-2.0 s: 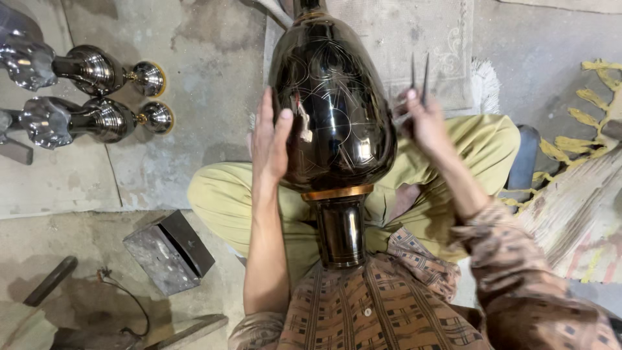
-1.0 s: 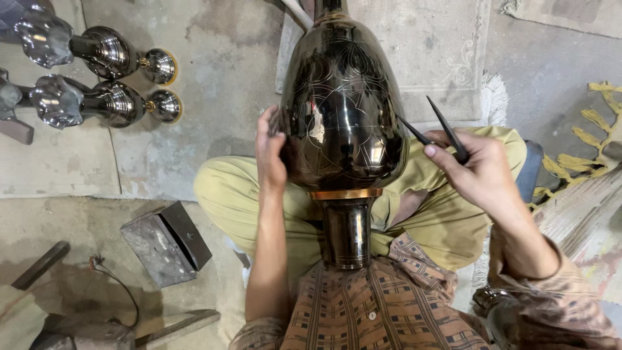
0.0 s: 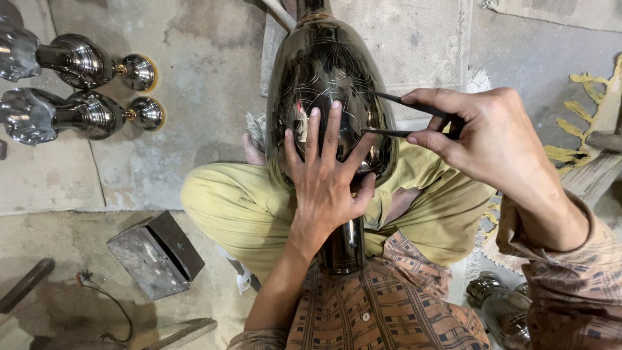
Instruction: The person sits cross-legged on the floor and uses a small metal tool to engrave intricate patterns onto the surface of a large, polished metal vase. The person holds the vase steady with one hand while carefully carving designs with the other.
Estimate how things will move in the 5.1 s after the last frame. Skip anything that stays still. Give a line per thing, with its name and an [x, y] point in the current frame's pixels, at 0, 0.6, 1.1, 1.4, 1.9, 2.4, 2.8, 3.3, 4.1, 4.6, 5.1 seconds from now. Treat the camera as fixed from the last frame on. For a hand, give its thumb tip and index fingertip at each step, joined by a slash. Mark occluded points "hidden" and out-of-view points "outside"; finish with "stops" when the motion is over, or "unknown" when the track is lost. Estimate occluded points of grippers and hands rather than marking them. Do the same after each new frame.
black metal divider compass: [424, 119] [420, 118] [377, 136] [374, 137] [375, 138] [377, 135] [381, 137] [385, 137] stops
left hand: [370, 176]/[374, 132] [370, 176]/[370, 135] [327, 182]/[307, 112] [327, 181]/[310, 113] [329, 182]/[326, 121] [330, 183]/[336, 126] [331, 182]/[337, 124] [330, 183]/[339, 123] [336, 189]/[354, 121] stops
right hand: [416, 135]/[414, 102] [419, 126]/[406, 92] [377, 159]/[399, 155] [385, 163]/[399, 159] [389, 168]/[401, 165] [390, 168]/[407, 165] [409, 159]/[373, 150] [417, 148]/[380, 151] [413, 157]/[403, 130] [403, 146]/[429, 143] [406, 147]/[396, 104]

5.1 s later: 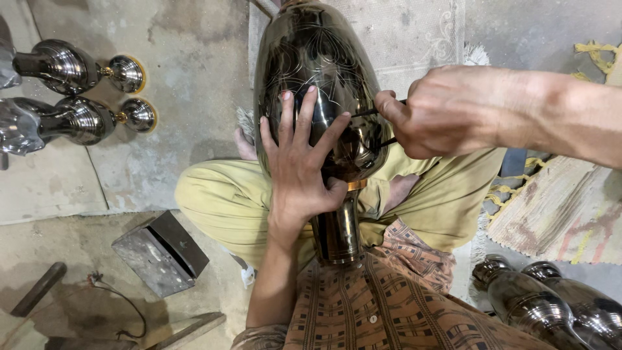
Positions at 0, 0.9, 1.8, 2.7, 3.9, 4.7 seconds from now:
black metal divider compass: [381, 122] [392, 92] [420, 106] [406, 108] [363, 128] [365, 126]
left hand: [334, 184]/[346, 112] [273, 134]/[250, 95] [342, 159]/[330, 143] [372, 169]/[361, 129] [365, 151]/[365, 116] [326, 180]/[336, 159]
right hand: [401, 136]/[389, 91] [390, 93]/[383, 97] [413, 131]/[418, 77] [405, 130]/[394, 94] [392, 131]/[408, 136] [400, 148]/[397, 142]

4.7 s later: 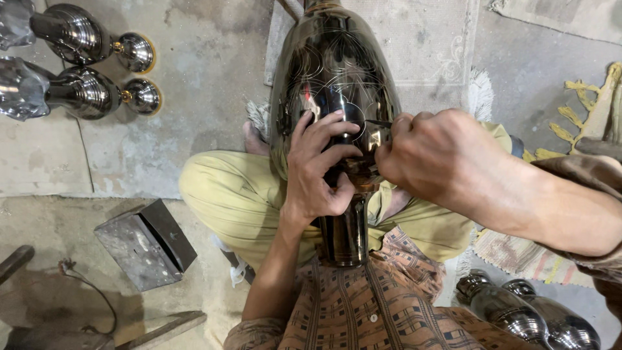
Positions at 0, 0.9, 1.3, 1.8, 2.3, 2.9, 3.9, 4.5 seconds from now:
left hand: [340, 176]/[353, 157] [336, 172]/[349, 150] [350, 170]/[355, 160] [359, 165]/[357, 158] [339, 177]/[352, 124] [339, 176]/[353, 127] [342, 180]/[366, 126] [352, 179]/[360, 116]
right hand: [416, 151]/[413, 145] [405, 186]/[427, 148] [428, 155]/[414, 146] [405, 187]/[425, 149] [412, 185]/[421, 153] [422, 141]/[403, 135] [405, 154]/[422, 131] [425, 157]/[413, 136]

